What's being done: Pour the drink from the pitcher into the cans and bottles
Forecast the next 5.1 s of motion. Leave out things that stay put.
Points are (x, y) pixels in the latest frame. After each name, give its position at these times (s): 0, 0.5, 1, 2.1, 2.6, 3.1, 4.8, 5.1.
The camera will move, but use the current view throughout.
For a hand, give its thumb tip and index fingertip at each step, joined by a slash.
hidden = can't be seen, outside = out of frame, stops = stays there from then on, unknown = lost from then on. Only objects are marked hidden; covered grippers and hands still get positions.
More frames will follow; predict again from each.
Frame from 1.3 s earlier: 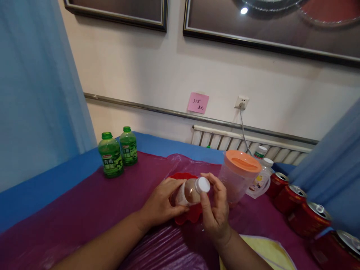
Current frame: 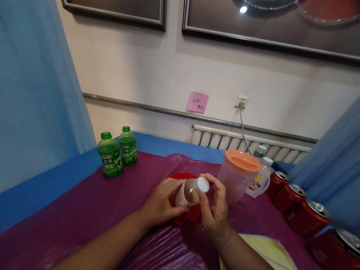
clear plastic bottle with pink-and-white label: (188, 193) (188, 192) (187, 186) (286, 194) (271, 186) (268, 187) stops
white bottle cap: (202, 184) (201, 184) (193, 172) (310, 173) (280, 171) (278, 172) (278, 176) (278, 176)
green plastic bottle: (110, 155) (110, 155) (110, 155) (110, 155) (110, 155) (110, 155) (143, 146) (185, 181)
left hand: (189, 210)/(191, 185) (189, 210)/(190, 184) (187, 201)/(185, 177) (180, 182)/(181, 173) (180, 181)/(180, 174) (181, 186)/(182, 177) unknown
right hand: (203, 194)/(208, 177) (204, 194)/(208, 177) (190, 194)/(201, 170) (293, 187)/(303, 181) (270, 178)/(280, 177) (268, 179)/(277, 179) (135, 153)/(155, 138) (182, 187)/(195, 168)

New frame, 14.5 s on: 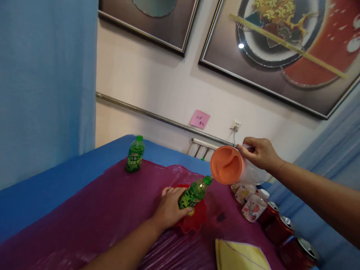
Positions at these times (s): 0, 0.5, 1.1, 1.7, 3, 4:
clear pitcher with orange lid: (237, 166) (237, 166) (237, 166) (236, 167) (226, 190) (229, 188)
green plastic bottle: (193, 194) (194, 194) (194, 195) (193, 194) (188, 190) (229, 206)
left hand: (191, 210)/(191, 192) (190, 211)/(190, 193) (191, 210)/(191, 192) (190, 211)/(191, 193) (191, 201)/(187, 188) (192, 209)/(194, 186)

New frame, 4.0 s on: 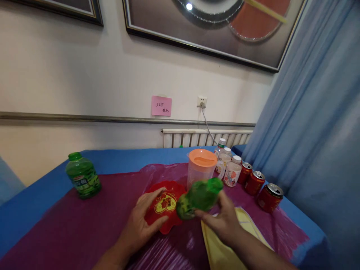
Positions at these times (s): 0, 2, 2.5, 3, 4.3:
clear pitcher with orange lid: (201, 168) (201, 168) (201, 168) (201, 168) (198, 175)
green plastic bottle: (200, 197) (241, 188) stops
green plastic bottle: (84, 176) (84, 186) (124, 165) (162, 195) (166, 196)
right hand: (195, 211)/(200, 189) (53, 196)/(82, 168) (100, 170)/(121, 151) (153, 212)/(162, 178) (216, 153)/(219, 163)

